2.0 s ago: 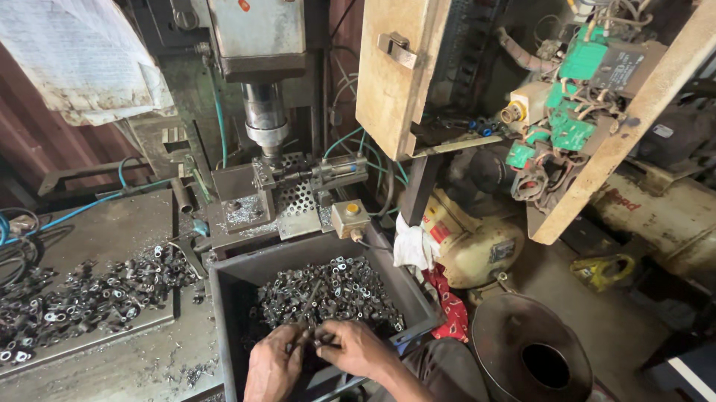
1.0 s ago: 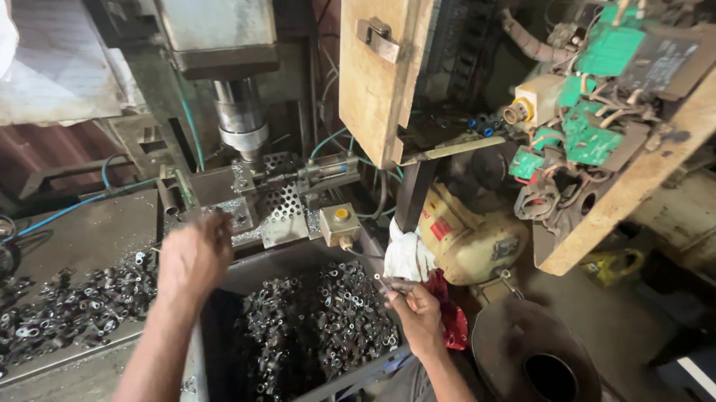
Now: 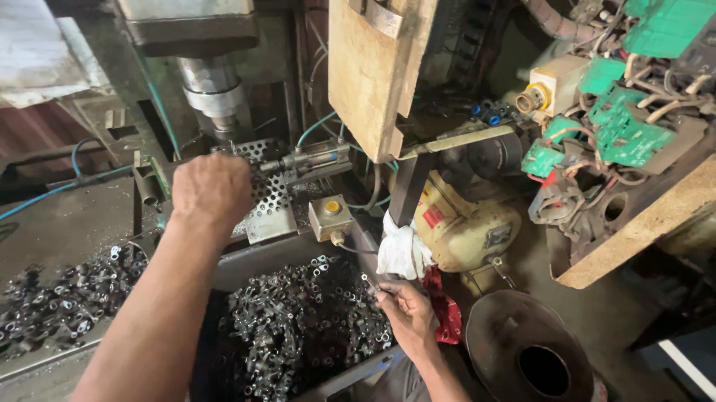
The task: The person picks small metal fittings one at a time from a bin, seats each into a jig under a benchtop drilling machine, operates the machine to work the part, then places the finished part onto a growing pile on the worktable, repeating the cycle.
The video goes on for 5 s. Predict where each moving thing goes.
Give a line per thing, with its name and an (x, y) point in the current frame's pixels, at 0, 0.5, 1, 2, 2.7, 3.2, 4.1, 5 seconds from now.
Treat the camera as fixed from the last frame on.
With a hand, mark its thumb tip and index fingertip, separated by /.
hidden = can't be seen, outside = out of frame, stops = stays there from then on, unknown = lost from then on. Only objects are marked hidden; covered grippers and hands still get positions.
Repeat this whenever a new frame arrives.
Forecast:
thin metal pick tool: hidden hidden (237, 279) (192, 272) stops
small metal fitting: (371, 284) (367, 278) (265, 189) (241, 171) stops
left hand: (232, 183)/(229, 186) (219, 293)/(219, 284) (225, 311)/(226, 295) (192, 317)/(191, 288) (194, 315)/(193, 289) (195, 313)/(195, 292) (199, 315)/(198, 292) (201, 309)/(199, 289)
right hand: (381, 297)/(379, 286) (376, 282)/(374, 272) (281, 184)/(283, 181) (333, 219)/(339, 196) (296, 367)/(291, 350) outside/(275, 390) (296, 384)/(288, 381) (302, 381)/(307, 371)

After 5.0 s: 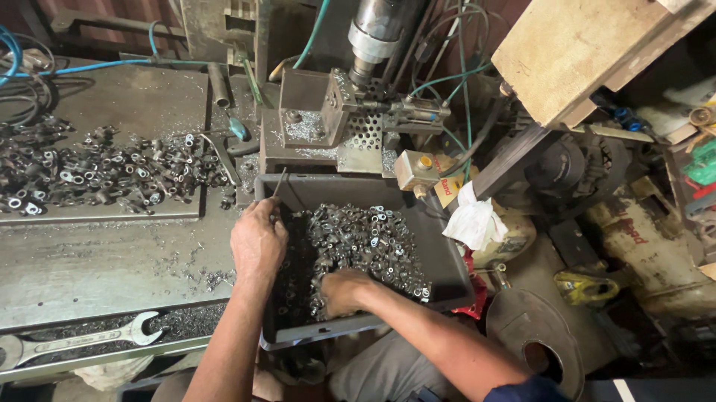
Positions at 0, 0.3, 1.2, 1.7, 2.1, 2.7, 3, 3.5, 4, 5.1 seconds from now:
thin metal pick tool: (279, 184) (280, 184) (278, 180) (277, 182) (276, 183) (238, 196) (140, 180) (90, 114) hidden (108, 229)
left hand: (275, 218)/(276, 199) (277, 217)/(277, 199) (277, 213)/(276, 192) (273, 215)/(274, 198) (272, 217)/(273, 199) (237, 213)/(236, 204) (148, 197)/(144, 187) (103, 135)/(99, 132) (177, 172)/(170, 176) (145, 245)/(133, 251)
right hand: (335, 312)/(339, 304) (329, 316)/(335, 305) (310, 288)/(315, 279) (357, 273)/(349, 249) (372, 259)/(365, 259) (349, 283)/(360, 264) (352, 287)/(360, 268) (367, 304)/(373, 288) unknown

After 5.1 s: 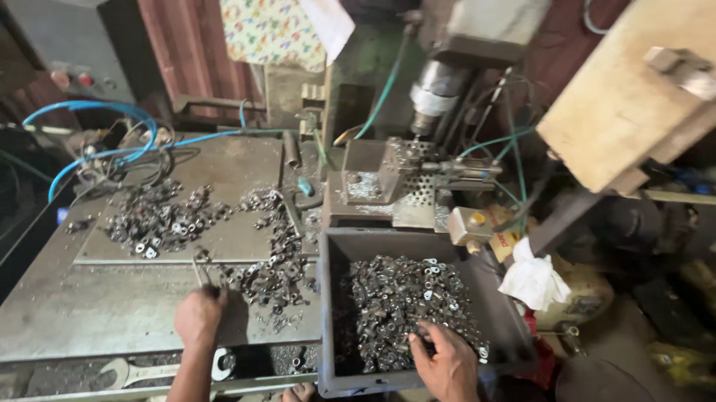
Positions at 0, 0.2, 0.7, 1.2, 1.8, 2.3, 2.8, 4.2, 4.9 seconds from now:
thin metal pick tool: (199, 274) (251, 277) (440, 290) hidden hidden (358, 255) (360, 253) (362, 249) (348, 241)
small metal fitting: (213, 291) (243, 302) (443, 318) (427, 332) (435, 329) (430, 322) (402, 200) (415, 166) (415, 166)
left hand: (225, 288)/(215, 294) (260, 296)/(250, 290) (438, 334)/(434, 317) (375, 213)/(374, 205) (390, 168)/(384, 169) (342, 270)/(340, 261) (347, 277)/(347, 266) (347, 276)/(349, 265) (339, 267)/(341, 256)
right hand: (413, 336)/(421, 322) (408, 338)/(416, 322) (433, 319)/(424, 308) (405, 338)/(404, 324) (412, 337)/(412, 319) (418, 315)/(416, 314) (405, 192)/(404, 194) (451, 222)/(458, 207) (439, 325)/(448, 303)

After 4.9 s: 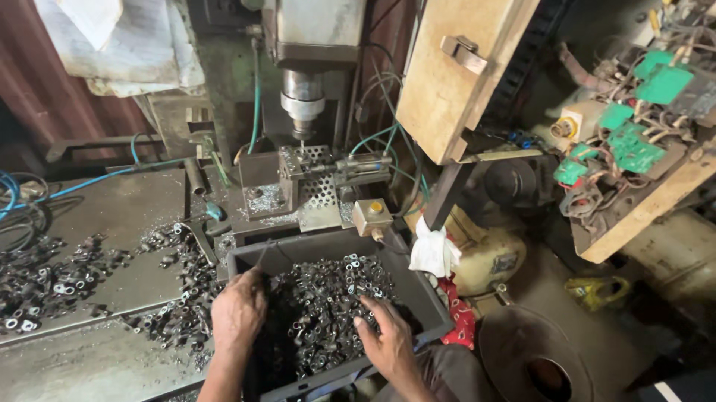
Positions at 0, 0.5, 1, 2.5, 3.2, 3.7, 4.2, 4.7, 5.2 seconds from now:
thin metal pick tool: (261, 257) hidden hidden (342, 297) hidden hidden hidden (281, 268) (283, 263)
small metal fitting: hidden hidden hidden (355, 318) (360, 328) (351, 325) (362, 297) (319, 188) (312, 177)
left hand: (255, 285)/(257, 274) (191, 337)/(188, 315) (203, 327)/(198, 333) (333, 336)/(336, 315) (281, 209)/(278, 201) (288, 182)/(284, 182) (262, 292)/(261, 281) (271, 294)/(269, 275) (272, 294)/(272, 275)
right hand: (358, 315)/(364, 293) (366, 315)/(368, 294) (359, 319)/(363, 299) (353, 325)/(352, 314) (341, 337)/(350, 330) (355, 331)/(361, 331) (366, 296)/(361, 294) (325, 188)/(326, 188) (319, 177)/(319, 176)

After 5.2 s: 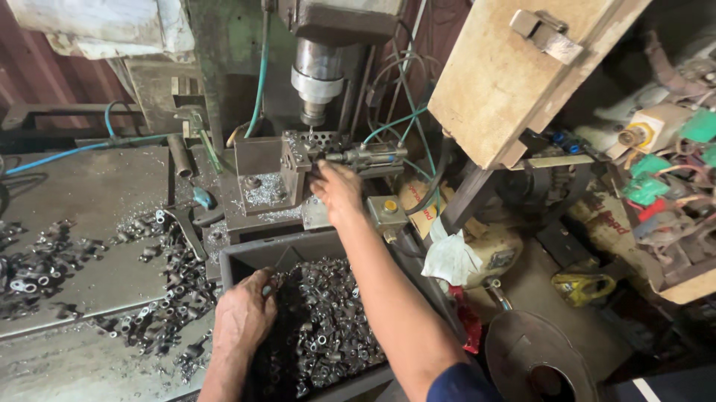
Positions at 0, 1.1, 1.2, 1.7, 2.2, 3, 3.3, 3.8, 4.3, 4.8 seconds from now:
thin metal pick tool: (281, 259) hidden hidden (140, 300) (217, 297) (367, 291) (366, 291) (345, 279) hidden hidden
small metal fitting: hidden hidden hidden (151, 327) (192, 297) (377, 314) (380, 310) (412, 280) (420, 285) (412, 285)
left hand: (269, 293)/(269, 272) (211, 291)/(209, 279) (181, 310)/(177, 293) (138, 328)/(146, 314) (188, 312)/(187, 299) (348, 351)/(363, 315) (346, 349)/(363, 309) (331, 329)/(332, 296) (289, 241)/(288, 236) (294, 175)/(285, 178)
right hand: (322, 164)/(322, 163) (353, 328)/(358, 308) (354, 329)/(360, 307) (359, 332)/(366, 309) (353, 329)/(357, 309) (369, 305)/(363, 308) (373, 314)/(367, 306) (409, 287)/(408, 278) (407, 293)/(407, 282) (406, 297)/(406, 286)

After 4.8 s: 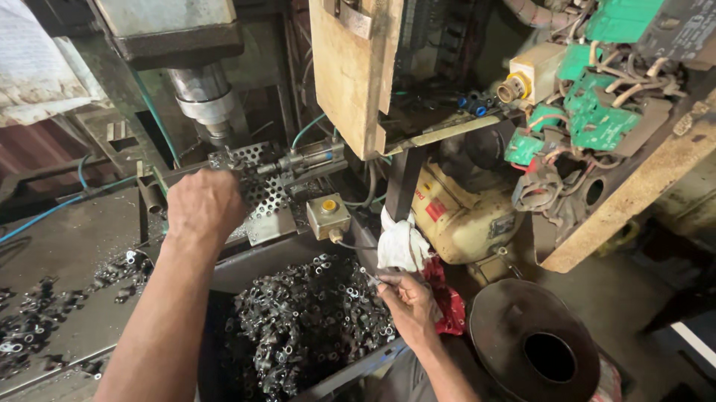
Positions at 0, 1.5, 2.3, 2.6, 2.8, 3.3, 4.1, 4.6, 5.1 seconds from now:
thin metal pick tool: hidden (241, 280) (214, 270) hidden hidden hidden hidden (305, 308) (296, 303)
small metal fitting: (373, 278) (256, 178) (245, 171) stops
left hand: (230, 194)/(224, 198) (229, 315)/(230, 294) (215, 305)/(212, 285) (179, 316)/(174, 306) (151, 341)/(147, 336) (168, 357)/(165, 354) (162, 365)/(160, 359) (306, 338)/(302, 320) (297, 335)/(296, 321)
right hand: (381, 288)/(379, 277) (269, 174)/(270, 171) (325, 290)/(333, 266) (321, 332)/(327, 309) (320, 335)/(326, 308) (319, 335)/(326, 315) (315, 337)/(320, 316) (325, 335)/(322, 303) (320, 344)/(321, 328)

